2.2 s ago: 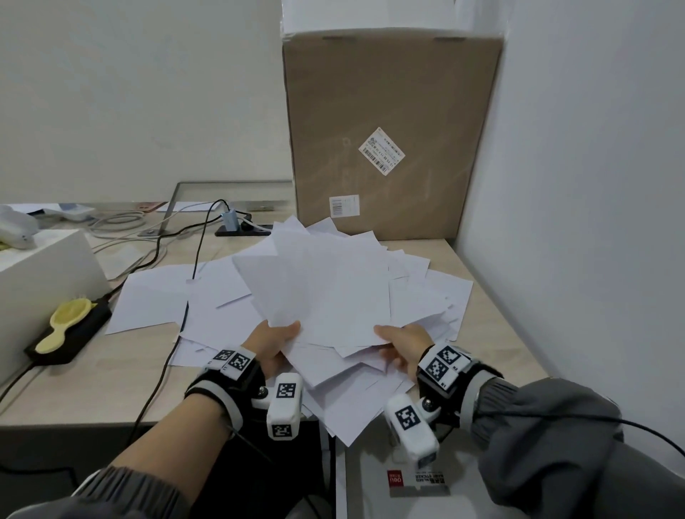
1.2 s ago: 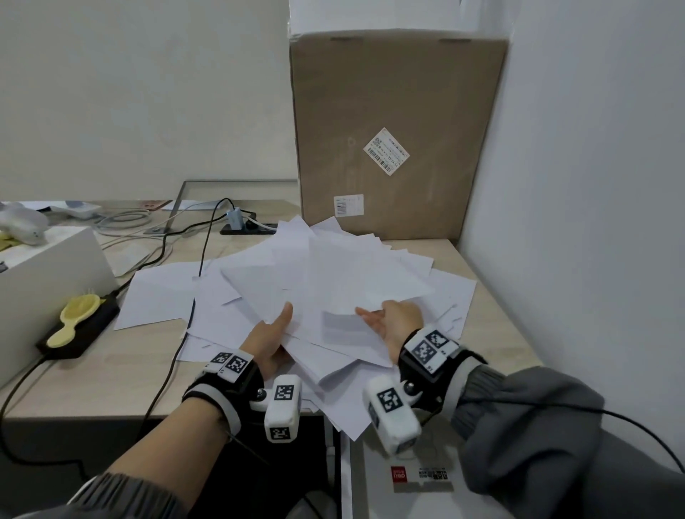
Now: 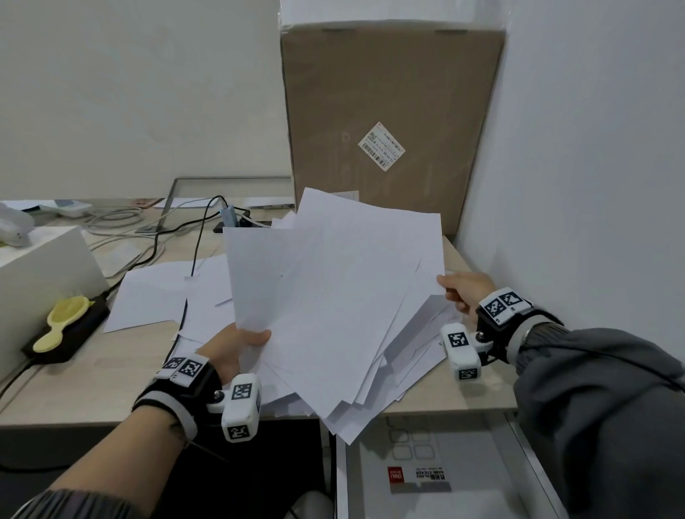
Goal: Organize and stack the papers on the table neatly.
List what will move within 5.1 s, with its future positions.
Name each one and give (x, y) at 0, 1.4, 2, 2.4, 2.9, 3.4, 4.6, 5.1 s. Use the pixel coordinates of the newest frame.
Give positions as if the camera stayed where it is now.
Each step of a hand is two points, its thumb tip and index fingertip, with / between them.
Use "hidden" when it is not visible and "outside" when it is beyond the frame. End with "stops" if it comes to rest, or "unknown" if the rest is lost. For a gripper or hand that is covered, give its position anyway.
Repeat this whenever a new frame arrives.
stack of white paper sheets: (326, 297) (319, 313) (340, 297) (350, 298) (344, 270) (338, 249) (331, 255) (340, 255)
left hand: (269, 338)/(275, 328) (287, 341)/(289, 340) (285, 325)/(291, 320) (284, 301)/(300, 313) (295, 301)/(302, 295) (301, 248)/(295, 234) (301, 268)/(298, 257) (311, 306)/(310, 297)
right hand: (439, 279)/(441, 283) (376, 346)/(376, 355) (408, 304)/(405, 304) (420, 299)/(420, 302) (389, 284)/(386, 279) (367, 265)/(377, 241) (365, 285)/(363, 270) (379, 307)/(375, 295)

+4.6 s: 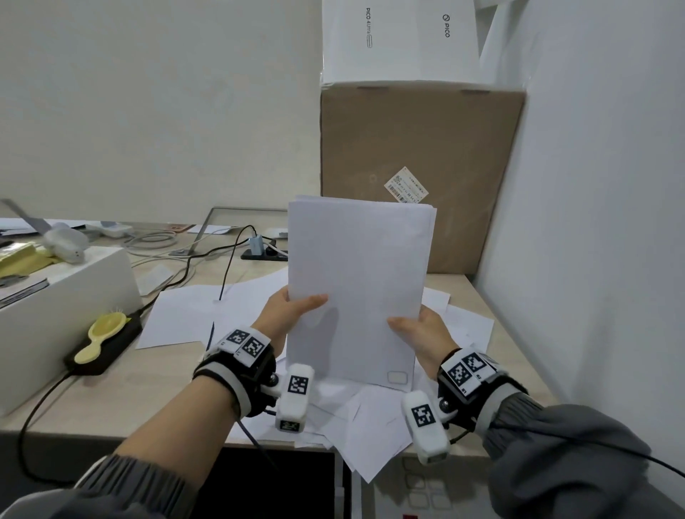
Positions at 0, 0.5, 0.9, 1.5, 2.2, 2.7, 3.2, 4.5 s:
stack of white paper sheets: (356, 289) (364, 289) (375, 301) (332, 327) (334, 329) (332, 330) (329, 330) (319, 325)
fanned bunch of white sheets: hidden hidden hidden (430, 334) (421, 328) (432, 302) (470, 258) (473, 272)
left hand: (329, 299)/(325, 289) (334, 337)/(333, 328) (340, 342)/(342, 338) (305, 360)/(302, 360) (306, 361)/(303, 365) (305, 361)/(301, 362) (301, 364)/(293, 367) (296, 358)/(300, 353)
right hand: (388, 320)/(386, 305) (400, 342)/(396, 330) (424, 328)/(418, 327) (467, 355)/(471, 351) (428, 338)/(442, 342) (476, 320)/(483, 320) (542, 291)/(541, 292) (501, 310)/(499, 309)

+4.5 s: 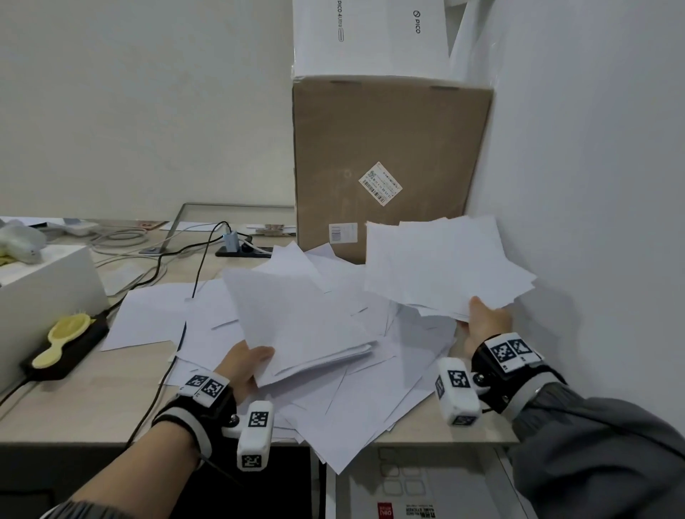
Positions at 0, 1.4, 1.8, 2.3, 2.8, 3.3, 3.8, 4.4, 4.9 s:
stack of white paper sheets: (294, 321) (335, 328) (346, 282) (345, 272) (341, 277) (337, 279) (335, 281) (340, 284) (350, 295)
left hand: (271, 355)/(275, 349) (295, 366)/(296, 366) (292, 329)/(299, 328) (290, 316)/(294, 301) (301, 268)/(294, 258) (302, 264)/(296, 259) (301, 305)/(297, 301) (307, 323)/(307, 320) (308, 345)/(308, 337)
right hand: (470, 302)/(469, 300) (404, 332)/(411, 339) (407, 287)/(394, 284) (384, 295)/(386, 282) (383, 272)/(401, 264) (361, 299)/(371, 288) (354, 335)/(355, 315) (382, 331)/(374, 319) (398, 309)/(389, 322)

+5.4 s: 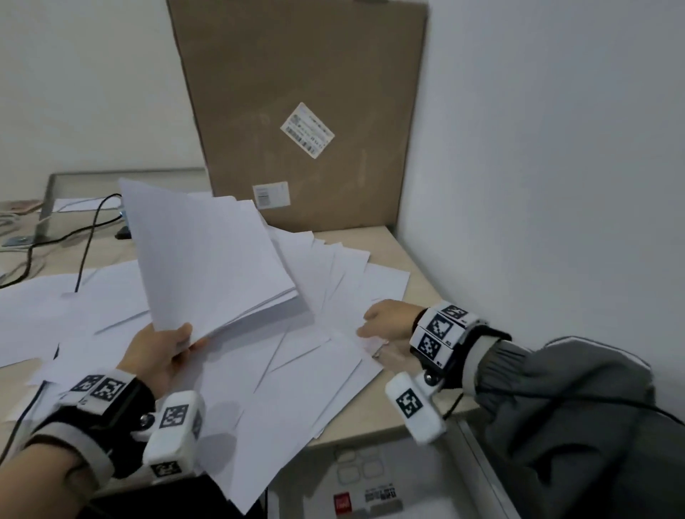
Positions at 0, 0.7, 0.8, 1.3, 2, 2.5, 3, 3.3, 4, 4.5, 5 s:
stack of white paper sheets: (209, 257) (181, 268) (179, 270) (181, 273) (186, 273) (240, 314) (252, 327) (245, 350) (237, 360) (234, 332) (253, 329)
fanned bunch of white sheets: (342, 289) (285, 266) (282, 262) (278, 251) (385, 182) (326, 292) (340, 306) (378, 251) (272, 259) hidden hidden
left hand: (191, 327)/(187, 318) (166, 333)/(159, 331) (166, 333)/(162, 330) (164, 335)/(167, 324) (169, 334)/(177, 329) (225, 346)/(241, 355) (201, 377)/(212, 365) (182, 383)/(192, 369) (183, 379)/(191, 372) (181, 375)/(189, 370) (188, 359)/(201, 372)
right hand: (357, 323)/(369, 317) (287, 303)/(300, 304) (283, 303)/(298, 306) (284, 274)/(302, 283) (406, 231)/(405, 231) (318, 334)/(329, 338) (352, 341)/(360, 341) (404, 289)/(404, 287) (335, 269)/(333, 267) (323, 327)/(331, 325) (311, 338)/(313, 342)

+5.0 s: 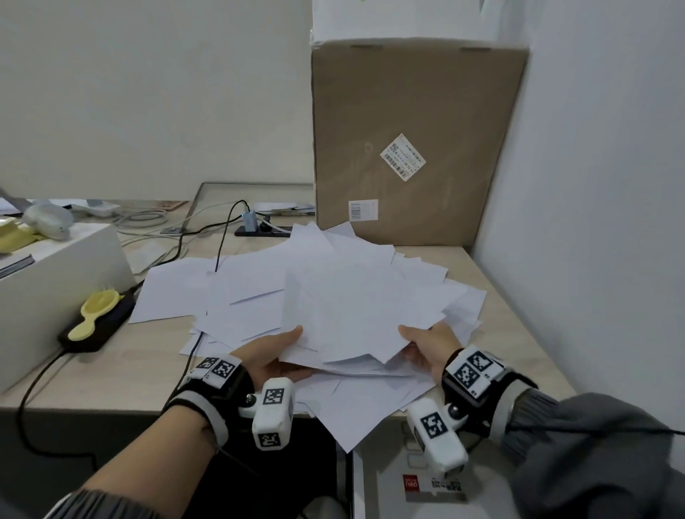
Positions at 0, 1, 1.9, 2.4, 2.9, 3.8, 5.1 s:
stack of white paper sheets: (353, 316) (349, 316) (360, 242) (357, 246) (359, 239) (380, 264) (439, 269)
left hand: (305, 330)/(311, 343) (291, 342)/(290, 339) (318, 283)/(318, 275) (326, 217)/(309, 201) (335, 240)/(320, 225) (335, 300)/(336, 294) (408, 303)/(400, 299)
right hand: (399, 331)/(400, 335) (405, 338)/(419, 324) (408, 249)/(401, 244) (389, 241)/(406, 225) (386, 237)/(392, 228) (409, 289)/(407, 288) (510, 306)/(499, 302)

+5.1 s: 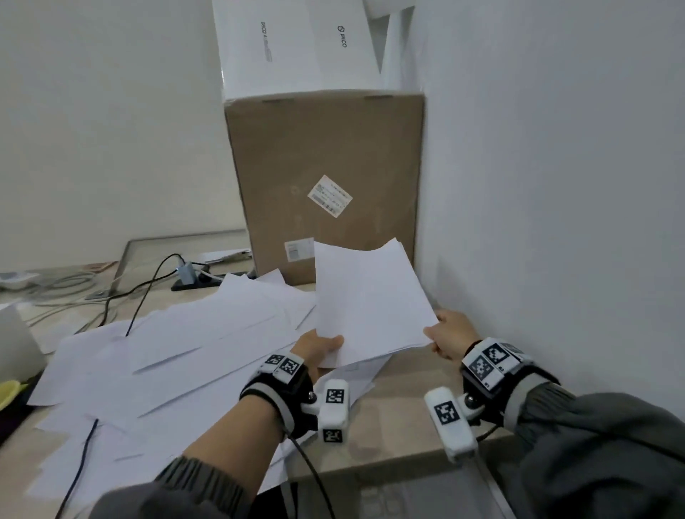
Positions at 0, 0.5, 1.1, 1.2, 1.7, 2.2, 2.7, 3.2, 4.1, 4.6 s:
stack of white paper sheets: (369, 303) (405, 322) (375, 324) stops
loose bunch of white sheets: (214, 348) (214, 348) (226, 357) (227, 359) (241, 364) (230, 366) (221, 370) (218, 374) (283, 314) (283, 290)
left hand: (342, 342)/(336, 338) (323, 328)/(313, 326) (201, 372)/(179, 353) (207, 364)/(183, 343) (212, 369)/(197, 366) (231, 443)/(222, 382) (220, 429)/(217, 382) (215, 434)/(214, 394) (191, 335)/(186, 348) (214, 319)/(213, 315)
right hand: (433, 332)/(422, 330) (443, 338)/(457, 331) (300, 375)/(318, 349) (303, 381)/(318, 348) (305, 386)/(315, 349) (314, 364)/(322, 363) (308, 392)/(315, 391) (299, 388)/(296, 393) (331, 329)/(329, 314) (338, 307)/(335, 294)

